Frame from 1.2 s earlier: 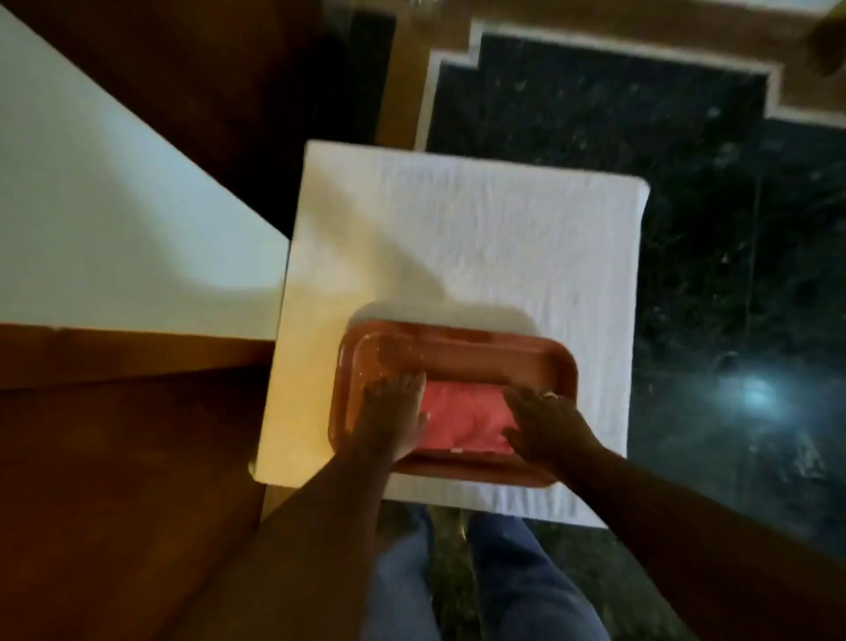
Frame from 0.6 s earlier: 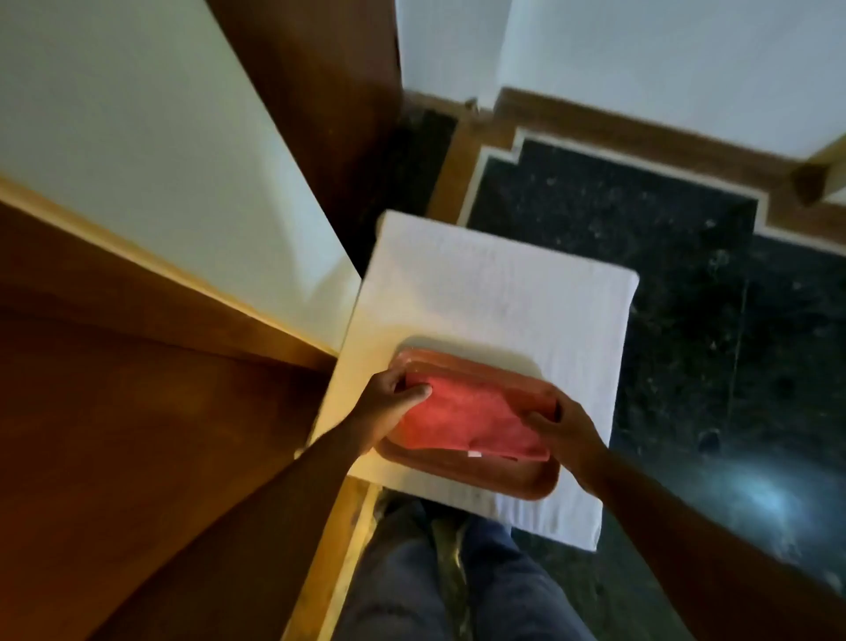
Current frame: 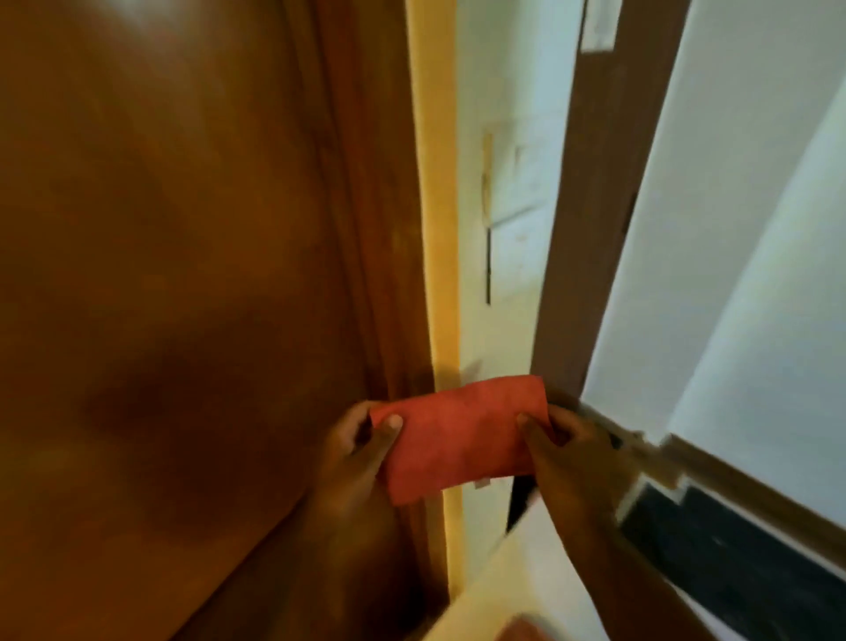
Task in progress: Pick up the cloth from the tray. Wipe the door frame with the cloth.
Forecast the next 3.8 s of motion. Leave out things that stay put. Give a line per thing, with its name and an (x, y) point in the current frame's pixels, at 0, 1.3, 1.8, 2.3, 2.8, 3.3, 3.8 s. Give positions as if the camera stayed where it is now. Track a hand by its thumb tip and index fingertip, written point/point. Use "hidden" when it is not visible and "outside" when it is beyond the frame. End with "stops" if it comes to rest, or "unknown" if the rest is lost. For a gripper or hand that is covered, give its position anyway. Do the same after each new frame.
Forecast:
red cloth: (460, 437) (405, 237) (394, 96) outside outside hidden hidden
left hand: (402, 419)/(403, 420) (233, 48)/outside unknown
right hand: (521, 412)/(522, 417) (338, 280)/(396, 219) (315, 162)/(387, 50) outside outside unknown

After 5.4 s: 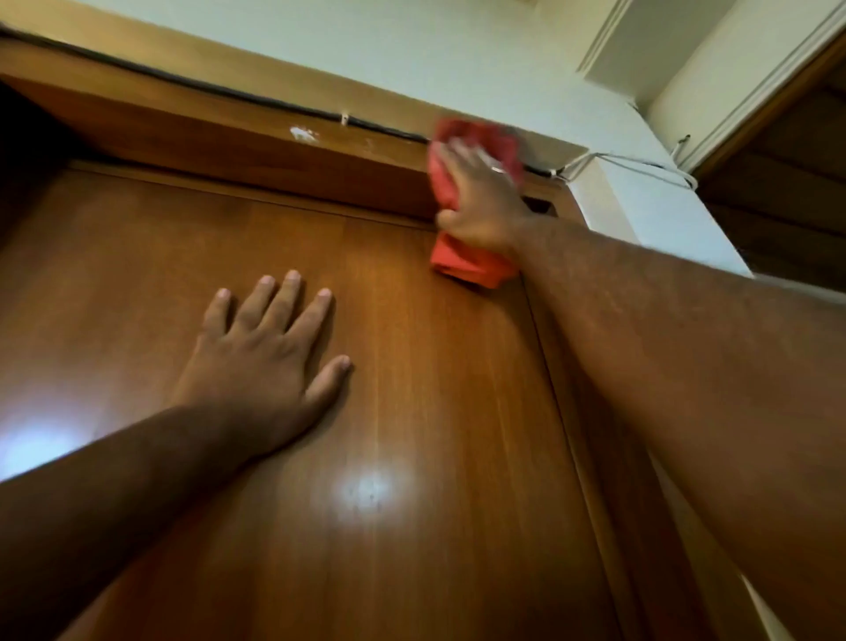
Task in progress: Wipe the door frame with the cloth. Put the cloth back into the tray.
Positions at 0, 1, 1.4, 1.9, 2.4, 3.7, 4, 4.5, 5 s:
red cloth: (475, 198) (269, 146) (156, 128) (541, 216) (579, 253) outside hidden hidden hidden
left hand: (347, 354)/(323, 291) (164, 354)/(148, 262) (162, 356)/(145, 263) (182, 353)/(153, 269) (484, 539)/(430, 423) outside outside unknown
right hand: (438, 215)/(437, 135) (268, 183)/(229, 85) (165, 173)/(91, 65) (522, 247)/(516, 170) (545, 275)/(556, 206) outside unknown

